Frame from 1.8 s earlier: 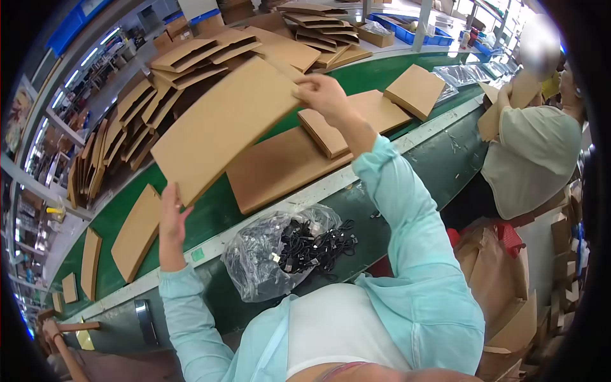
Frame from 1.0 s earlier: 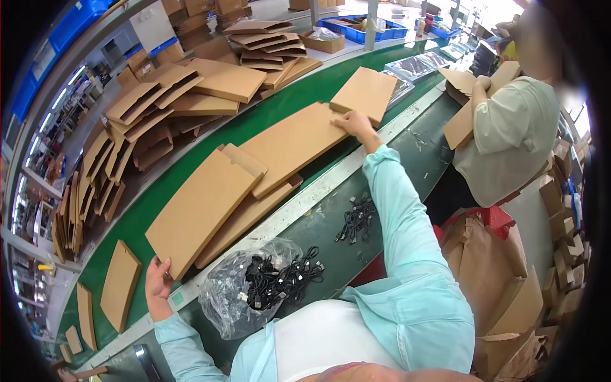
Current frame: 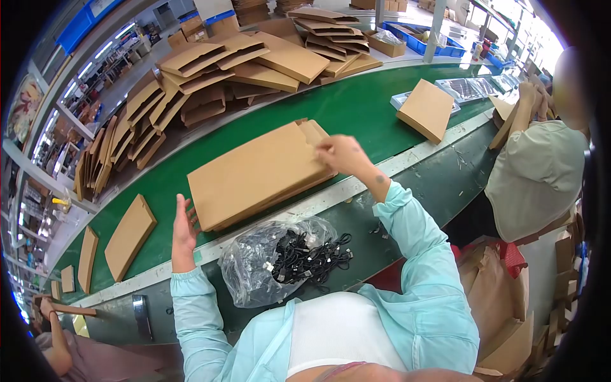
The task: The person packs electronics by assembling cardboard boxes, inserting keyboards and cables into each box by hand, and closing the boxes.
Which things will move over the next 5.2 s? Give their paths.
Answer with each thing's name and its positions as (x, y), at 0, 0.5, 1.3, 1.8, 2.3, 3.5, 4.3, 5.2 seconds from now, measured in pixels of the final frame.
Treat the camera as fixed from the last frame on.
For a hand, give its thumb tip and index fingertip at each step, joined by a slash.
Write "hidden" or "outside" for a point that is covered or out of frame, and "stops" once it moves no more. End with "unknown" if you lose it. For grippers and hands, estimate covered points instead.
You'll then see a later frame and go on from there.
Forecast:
flat brown cardboard box: (263, 196) (266, 189) (249, 218) (219, 101) (202, 27) hidden hidden hidden
flat brown cardboard box: (277, 199) (277, 200) (253, 227) (215, 118) (193, 44) hidden hidden hidden
flat brown cardboard box: (258, 172) (249, 173) (233, 190) (211, 73) (192, 17) hidden hidden hidden
left hand: (177, 197)/(192, 199) (202, 205)/(201, 197) (164, 200)/(178, 195) (200, 208)/(203, 206) (215, 213)/(215, 213) (225, 214)/(225, 214) stops
right hand: (319, 148)/(323, 145) (321, 137)/(321, 152) (324, 167)/(316, 166) (327, 81)/(310, 80) (220, 22)/(218, 22) (337, 269)/(347, 274) stops

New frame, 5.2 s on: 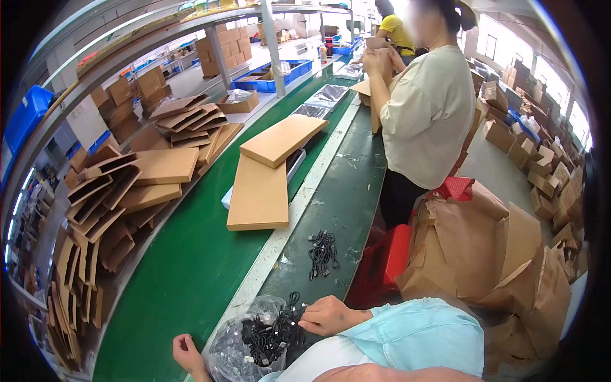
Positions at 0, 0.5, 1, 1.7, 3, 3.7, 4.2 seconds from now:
flat brown cardboard box: (259, 193) (259, 193) (239, 217) (148, 297) (161, 335) (156, 341) (161, 345)
wrapped keyboard in white tray: (229, 199) (229, 199) (229, 199) (229, 199) (232, 221) (204, 261) (196, 264)
left hand: (186, 336)/(187, 336) (185, 336)/(185, 336) (184, 338)/(184, 339) (127, 324)/(120, 310) (192, 296)/(190, 298) (173, 302)/(179, 305) (176, 297)/(182, 303)
right hand: (302, 324)/(312, 322) (303, 309)/(309, 308) (271, 251)/(248, 221) (240, 310)/(209, 309) (243, 243)/(230, 247) (215, 301)/(200, 305) (207, 305)/(193, 304)

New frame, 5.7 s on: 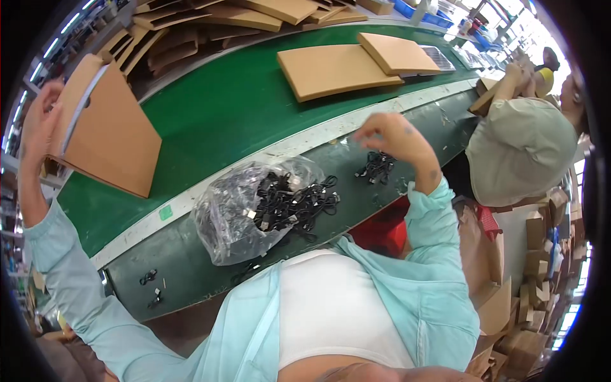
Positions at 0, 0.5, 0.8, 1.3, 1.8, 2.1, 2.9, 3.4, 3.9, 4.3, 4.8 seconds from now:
flat brown cardboard box: (110, 129) (102, 151) (105, 164) (99, 185) (99, 193) (95, 186) (104, 175) stops
flat brown cardboard box: (334, 70) (334, 70) (334, 70) (334, 70) (334, 70) (334, 70) (293, 84) (232, 52) (202, 106) (192, 116) (186, 124)
wrapped keyboard in white tray: (84, 103) (83, 118) (94, 131) (93, 146) (92, 150) (83, 117) hidden hidden hidden hidden hidden
wrapped keyboard in white tray: (436, 59) (436, 59) (436, 59) (436, 59) (436, 59) (436, 59) (436, 59) (436, 59) (436, 59) (324, 78) (296, 78)
coiled black USB cable: hidden (364, 155) (302, 84) (100, 134) hidden hidden hidden hidden hidden hidden hidden
left hand: (61, 101)/(65, 96) (84, 119)/(76, 112) (91, 119)/(89, 111) (99, 128)/(95, 122) (103, 131)/(93, 124) (88, 130)/(79, 126) (233, 116)/(254, 90) (131, 78)/(128, 76) (271, 99)/(257, 96) (239, 99)/(242, 104) (237, 102)/(241, 111)
right hand: (367, 148)/(357, 133) (360, 158)/(359, 150) (314, 87)/(313, 78) (121, 125)/(107, 122) (128, 141)/(103, 140) (151, 113)/(131, 107) (358, 82)/(359, 74) (324, 53)/(320, 45) (286, 66)/(267, 94) (310, 96)/(296, 93) (274, 119)/(262, 114)

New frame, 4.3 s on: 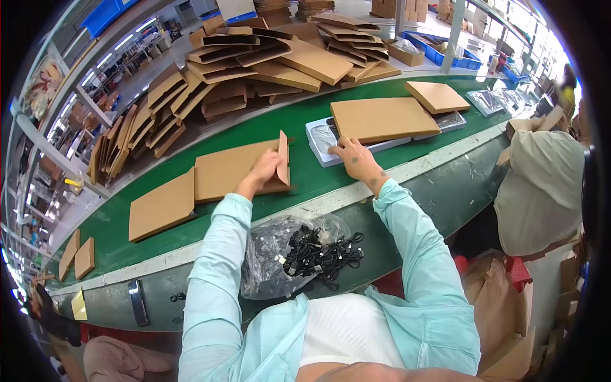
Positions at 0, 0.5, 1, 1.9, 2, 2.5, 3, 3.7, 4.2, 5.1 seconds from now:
flat brown cardboard box: (239, 170) (234, 177) (235, 184) (202, 147) (199, 145) (217, 150) (224, 162) (230, 174) (227, 168) (167, 199)
flat brown cardboard box: (384, 118) (384, 118) (384, 118) (384, 118) (384, 118) (384, 118) (384, 118) (384, 118) (384, 118) (345, 122)
wrapped keyboard in white tray: (355, 141) (321, 137) (304, 144) (189, 132) (172, 127) (208, 111) (120, 175) (100, 209) (92, 223) hidden
coiled black USB cable: hidden hidden hidden hidden hidden (394, 223) (350, 148) hidden hidden hidden
left hand: (282, 156)/(285, 161) (280, 158)/(283, 166) (286, 152)/(288, 162) (172, 112)/(180, 111) (151, 114)/(154, 116) (181, 111)/(181, 102) (176, 121)/(181, 116) (184, 131)/(189, 122) (174, 143)/(179, 131) (236, 141)/(237, 121)
right hand: (344, 157)/(332, 154) (311, 178)/(301, 172) (317, 157)/(316, 148) (306, 128)/(297, 121) (335, 154)/(328, 143) (399, 229)/(395, 217) (355, 157)/(354, 142) (211, 167)/(203, 147) (221, 167)/(190, 141) (346, 153)/(332, 136)

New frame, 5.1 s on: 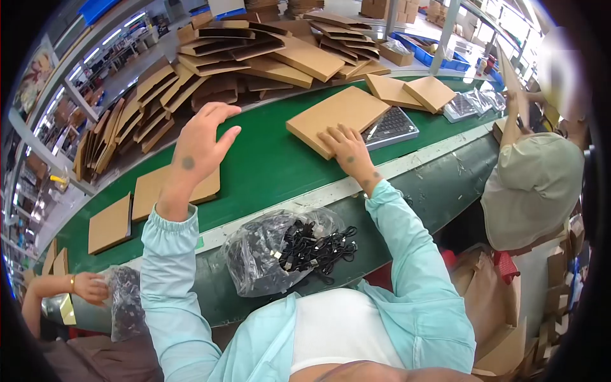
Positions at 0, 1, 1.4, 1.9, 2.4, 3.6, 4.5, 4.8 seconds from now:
flat brown cardboard box: (339, 117) (190, 158) (217, 168) (236, 168) (241, 178) (244, 133) (227, 139) (222, 140)
wrapped keyboard in white tray: (387, 128) (365, 130) (355, 133) (341, 141) (335, 145) (223, 111) (224, 93) (223, 97)
coiled black USB cable: hidden hidden hidden hidden hidden (398, 207) (390, 192) (398, 195)
left hand: (235, 132)/(236, 112) (158, 215)/(157, 201) (265, 136)/(266, 139) (291, 145)/(294, 154) (293, 147)/(295, 157) (216, 86)/(212, 76) (202, 104)/(196, 84) (200, 105)/(196, 88)
right hand: (338, 148)/(326, 131) (340, 163)/(328, 145) (339, 156)/(327, 152) (321, 179)/(309, 168) (329, 153)/(325, 138) (396, 195)/(405, 193) (405, 181)/(401, 176) (409, 186)/(407, 181)

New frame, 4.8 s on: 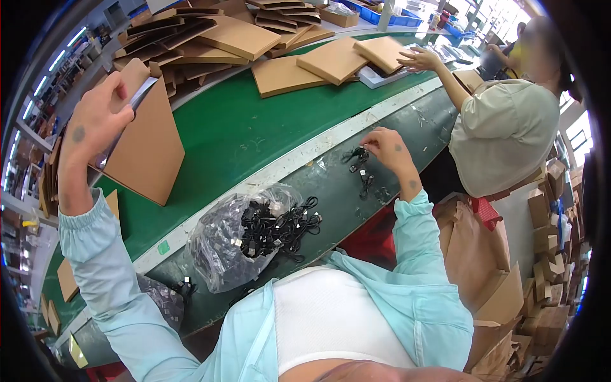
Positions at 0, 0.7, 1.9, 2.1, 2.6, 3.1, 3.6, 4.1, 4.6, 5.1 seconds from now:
flat brown cardboard box: (141, 138) (116, 171) (84, 180) (91, 171) (135, 164) stops
flat brown cardboard box: (284, 75) (284, 75) (284, 75) (284, 75) (284, 75) (240, 91) (203, 145) (219, 129) (187, 90) (99, 136)
flat brown cardboard box: (333, 60) (333, 60) (333, 60) (333, 60) (333, 60) (292, 68) (232, 95) (184, 106) (198, 138) (84, 119)
flat brown cardboard box: (382, 53) (382, 53) (382, 53) (382, 53) (382, 53) (382, 53) (382, 53) (335, 76) (328, 79) (328, 79)
wrapped keyboard in white tray: (139, 94) (125, 143) (64, 138) hidden hidden hidden hidden hidden hidden hidden
coiled black USB cable: (356, 156) (209, 115) hidden hidden hidden hidden hidden hidden hidden hidden
left hand: (123, 108)/(116, 93) (122, 128)/(119, 117) (54, 135)/(55, 140) (84, 124)/(84, 123) (234, 160)/(232, 146) (231, 101)/(213, 104) (205, 121)/(203, 123) (118, 154)/(119, 134) (109, 149)/(128, 125) (186, 159)/(190, 158)
right hand: (366, 144)/(363, 139) (232, 110)/(232, 97) (271, 130)/(266, 119) (322, 121)/(320, 106) (322, 108)/(318, 76) (302, 98)/(294, 82) (241, 137)/(236, 113) (309, 91)/(311, 74) (321, 118)/(311, 107) (156, 96)/(155, 96)

